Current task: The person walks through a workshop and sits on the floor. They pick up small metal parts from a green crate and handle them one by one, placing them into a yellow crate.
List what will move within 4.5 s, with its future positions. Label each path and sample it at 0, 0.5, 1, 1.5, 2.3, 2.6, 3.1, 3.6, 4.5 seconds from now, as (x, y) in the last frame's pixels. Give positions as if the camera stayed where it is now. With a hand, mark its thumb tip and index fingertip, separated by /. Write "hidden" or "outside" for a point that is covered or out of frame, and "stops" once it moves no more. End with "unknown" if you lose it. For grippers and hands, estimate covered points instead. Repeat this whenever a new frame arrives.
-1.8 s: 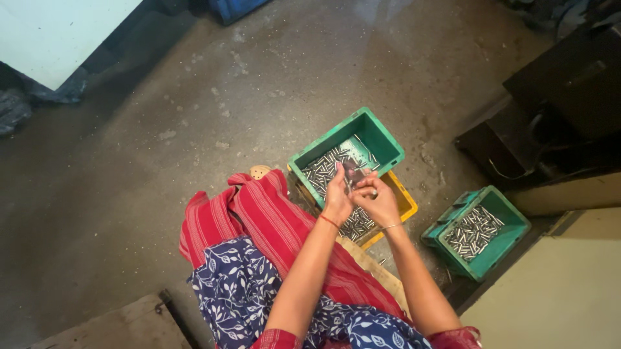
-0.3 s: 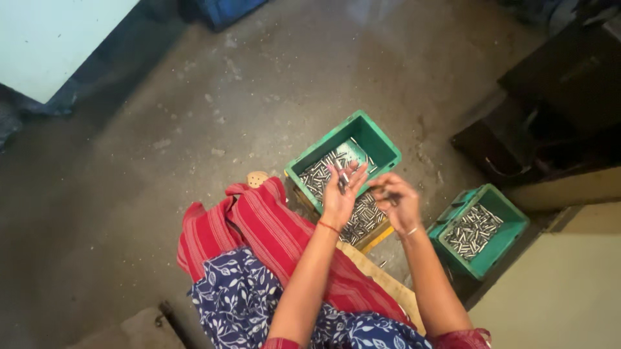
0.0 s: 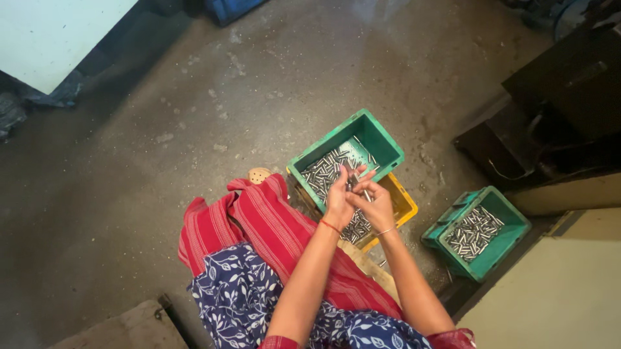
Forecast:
flat metal gauge plate: (351, 175) (360, 186) (350, 180) (363, 177) (368, 187) (322, 177) (330, 187) (343, 192) (355, 197)
small steel pin: (367, 195) (366, 187) (379, 193) hidden hidden hidden hidden hidden hidden
small steel pin: hidden hidden hidden (361, 192) (375, 195) (375, 201) hidden hidden hidden
left hand: (339, 167)/(363, 170) (354, 171)/(363, 176) (339, 165)/(354, 169) (358, 181)/(366, 173) (356, 172)/(365, 177) (307, 170)/(319, 169) (312, 181)/(328, 179) (325, 184)/(339, 182) (341, 193)/(352, 189)
right hand: (348, 196)/(353, 191) (373, 189)/(368, 185) (385, 193)/(378, 191) (356, 196)/(361, 188) (377, 194)/(372, 189) (374, 199)/(372, 191) (331, 186)/(358, 166) (330, 191)/(320, 175) (331, 196)/(318, 187)

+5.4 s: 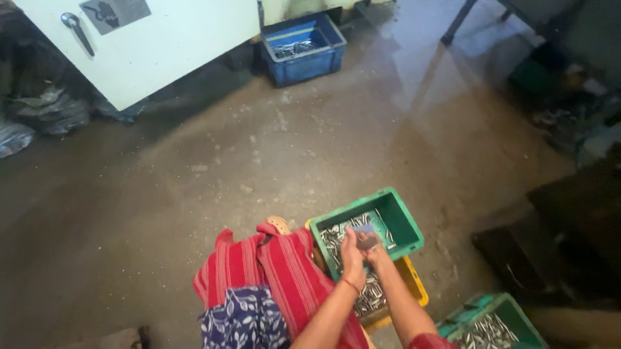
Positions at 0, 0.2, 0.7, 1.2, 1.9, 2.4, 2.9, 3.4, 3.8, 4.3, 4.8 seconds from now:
flat metal gauge plate: (365, 237) (347, 228) (369, 216) (360, 228) (365, 238) (375, 250) (370, 244) (370, 247) (365, 239) (373, 243) (377, 251)
handful of steel pins: (367, 246) (370, 235) (364, 243) (362, 237) (360, 247) (364, 260) (363, 256) (364, 259) (362, 254) (364, 256) (369, 263)
small steel pin: hidden hidden hidden (354, 222) (391, 235) (382, 248) hidden hidden hidden hidden hidden
small steel pin: hidden hidden hidden hidden hidden hidden (374, 271) (385, 254) hidden hidden hidden
left hand: (346, 223)/(359, 228) (332, 221)/(344, 219) (350, 210)/(370, 215) (354, 215)/(370, 213) (359, 219)/(369, 230) (369, 232)/(375, 248) (361, 229)/(371, 241) (360, 232)/(370, 245) (352, 227)/(365, 237) (366, 235)/(373, 241) (372, 237)/(380, 251)
right hand: (355, 221)/(345, 223) (374, 216)/(365, 216) (355, 243)/(355, 234) (352, 229)/(357, 222) (397, 238)/(391, 233) (383, 253)/(380, 248) (376, 275)/(383, 262) (400, 252)/(393, 250) (372, 261)/(376, 251) (363, 264)/(368, 251) (389, 257)/(385, 250)

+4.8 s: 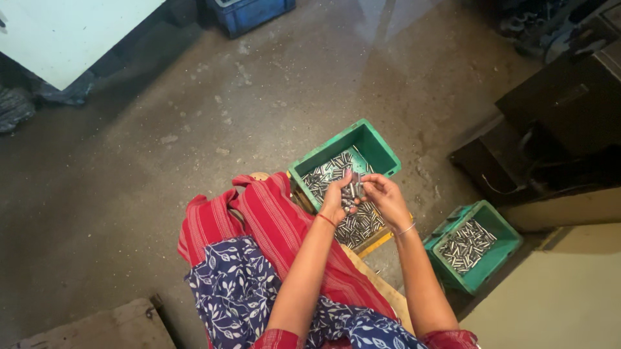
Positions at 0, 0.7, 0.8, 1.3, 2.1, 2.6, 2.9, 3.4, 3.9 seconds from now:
small steel pin: (362, 184) (384, 195) hidden hidden hidden hidden hidden hidden hidden
small steel pin: hidden hidden hidden hidden hidden (349, 193) (351, 193) (368, 189) (375, 199)
right hand: (366, 186)/(362, 180) (383, 199)/(385, 186) (378, 199)/(378, 182) (359, 193)/(363, 185) (378, 189)/(374, 188) (351, 198)/(353, 190) (354, 198)/(357, 191) (374, 195)/(370, 187) (375, 207)/(376, 193)

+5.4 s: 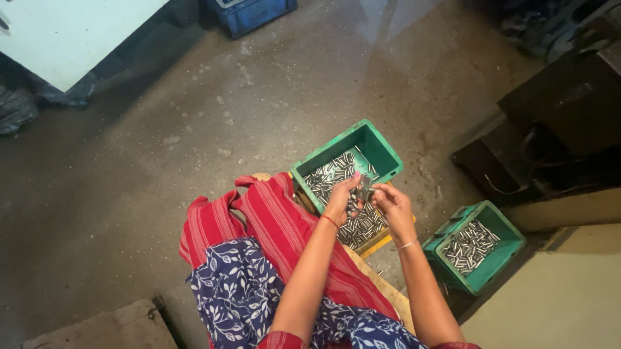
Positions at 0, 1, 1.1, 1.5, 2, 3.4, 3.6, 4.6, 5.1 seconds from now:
flat metal gauge plate: (364, 187) (352, 183) (351, 186) (362, 185) (365, 186) (363, 187) (364, 189) (352, 179) (359, 184)
handful of steel pins: (354, 202) (349, 198) (350, 201) (356, 201) (357, 202) (354, 201) (355, 203) (347, 189) (353, 193)
small steel pin: hidden (352, 203) (370, 192) (369, 185) (371, 186) (370, 188) (372, 190) hidden hidden
small steel pin: hidden hidden hidden hidden hidden hidden hidden (349, 196) (365, 184)
left hand: (358, 173)/(360, 187) (343, 169)/(351, 183) (345, 171)/(353, 187) (355, 173)/(361, 187) (359, 175)/(367, 188) (357, 175)/(361, 192) (360, 175)/(362, 194) (341, 166)/(352, 176) (353, 169)/(359, 183)
right hand: (376, 193)/(372, 187) (359, 201)/(360, 200) (373, 186)/(369, 189) (378, 182)/(372, 181) (373, 184)/(370, 187) (372, 189)/(373, 184) (375, 192)/(376, 187) (347, 201)/(350, 192) (369, 189)/(368, 183)

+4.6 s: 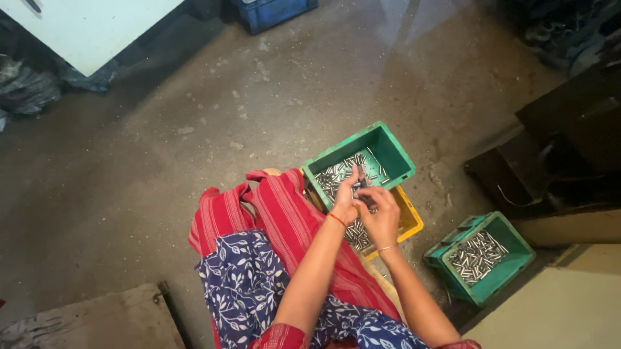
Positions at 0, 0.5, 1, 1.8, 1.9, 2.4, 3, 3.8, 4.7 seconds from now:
small steel pin: (359, 197) (375, 187) (388, 196) hidden hidden hidden hidden hidden hidden
small steel pin: hidden hidden hidden (385, 191) (384, 184) (377, 188) (391, 206) hidden hidden
left hand: (352, 167)/(362, 178) (364, 171)/(369, 185) (350, 166)/(357, 178) (359, 171)/(365, 181) (362, 172)/(368, 182) (362, 174)/(368, 181) (340, 165)/(352, 175) (357, 171)/(364, 181) (346, 168)/(358, 180)
right hand: (356, 202)/(361, 193) (379, 192)/(378, 186) (393, 196)/(391, 191) (391, 196)/(385, 184) (389, 190)/(387, 181) (382, 191)/(379, 185) (396, 197)/(391, 195) (381, 190)/(377, 182) (365, 201)/(371, 198)

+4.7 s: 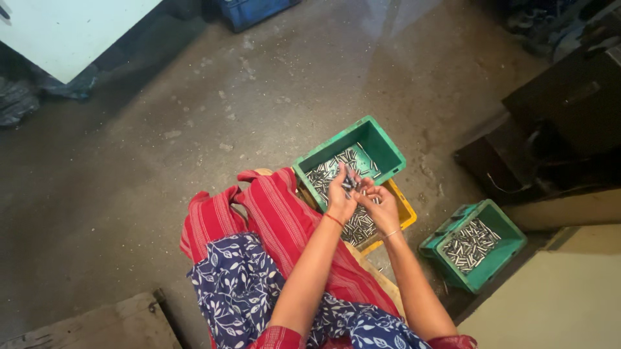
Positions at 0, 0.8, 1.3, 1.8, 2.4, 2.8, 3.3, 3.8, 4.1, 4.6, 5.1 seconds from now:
flat metal gauge plate: (350, 177) (359, 180) (346, 180) (347, 180) (360, 183) (353, 183) (343, 180) (332, 196) (329, 199) (331, 194) (343, 182)
handful of steel pins: (347, 185) (355, 189) (344, 186) (346, 186) (354, 191) (351, 191) (345, 192) (332, 204) (330, 206) (330, 201) (340, 190)
small steel pin: (364, 192) (368, 182) (386, 202) hidden hidden hidden hidden hidden hidden hidden hidden
small steel pin: hidden hidden hidden (354, 187) (367, 185) (377, 191) hidden hidden hidden hidden hidden
small steel pin: hidden hidden hidden hidden hidden hidden (353, 192) (493, 116) outside hidden hidden
left hand: (337, 164)/(350, 176) (351, 167)/(361, 172) (335, 164)/(347, 173) (335, 165)/(352, 175) (353, 169)/(367, 175) (346, 167)/(361, 174) (340, 171)/(347, 180) (319, 176)/(332, 185) (318, 179)/(328, 183) (321, 177)/(332, 181) (334, 166)/(350, 178)
right hand: (358, 195)/(364, 192) (379, 179)/(374, 179) (384, 188)/(381, 186) (354, 194)/(359, 184) (371, 187)/(370, 180) (379, 193)/(376, 189) (355, 192)/(363, 186) (498, 110)/(502, 107) (616, 73)/outside (435, 172)/(435, 171) (347, 200)/(353, 188)

